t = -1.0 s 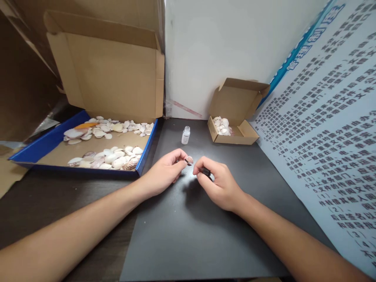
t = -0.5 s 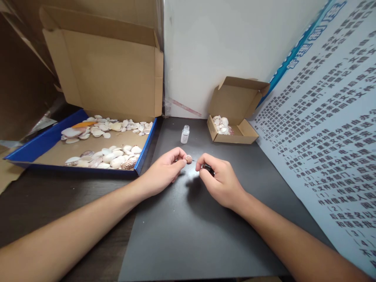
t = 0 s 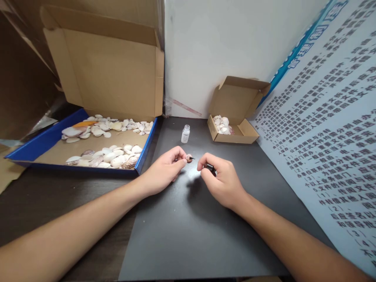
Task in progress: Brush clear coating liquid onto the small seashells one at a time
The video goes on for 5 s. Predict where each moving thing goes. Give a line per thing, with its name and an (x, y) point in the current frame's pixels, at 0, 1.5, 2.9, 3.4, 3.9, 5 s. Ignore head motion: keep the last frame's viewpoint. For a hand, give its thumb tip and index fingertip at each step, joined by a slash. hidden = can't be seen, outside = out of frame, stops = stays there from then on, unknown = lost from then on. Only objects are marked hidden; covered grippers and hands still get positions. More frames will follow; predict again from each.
small brush with black cap handle: (202, 164) (190, 119) (189, 121) (192, 118) (198, 146) (206, 147)
right hand: (204, 171)/(201, 174) (185, 109)/(188, 121) (185, 113)/(183, 123) (193, 104)/(189, 115) (205, 131)/(198, 143) (218, 137)/(210, 146)

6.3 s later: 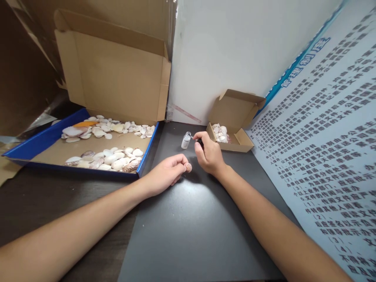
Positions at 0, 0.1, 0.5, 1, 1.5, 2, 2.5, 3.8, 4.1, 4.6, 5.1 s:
small brush with black cap handle: (196, 139) (195, 139) (197, 140) (206, 162) (204, 163) (205, 161) (205, 160) (205, 162) (207, 161) (204, 162) (205, 164)
right hand: (196, 144)/(192, 141) (196, 144)/(192, 141) (197, 145)/(194, 142) (217, 157)/(211, 161) (210, 156)/(207, 163) (212, 155)/(210, 162) (212, 157)/(210, 163) (210, 160)/(210, 166) stops

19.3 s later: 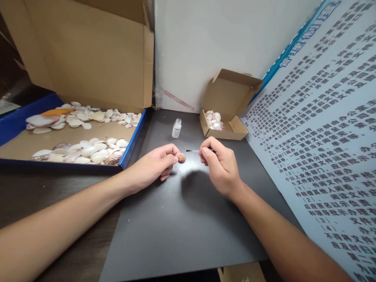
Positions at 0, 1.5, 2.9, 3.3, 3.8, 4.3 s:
small brown seashell: (181, 158) (183, 161) stops
small brush with black cap handle: (199, 151) (195, 157) (194, 162) (195, 159) (194, 160) (196, 157)
left hand: (183, 157)/(180, 161) (184, 160)/(181, 165) (185, 166)/(181, 170) (184, 166)/(181, 171) (185, 165)/(181, 170) (187, 162)/(180, 167)

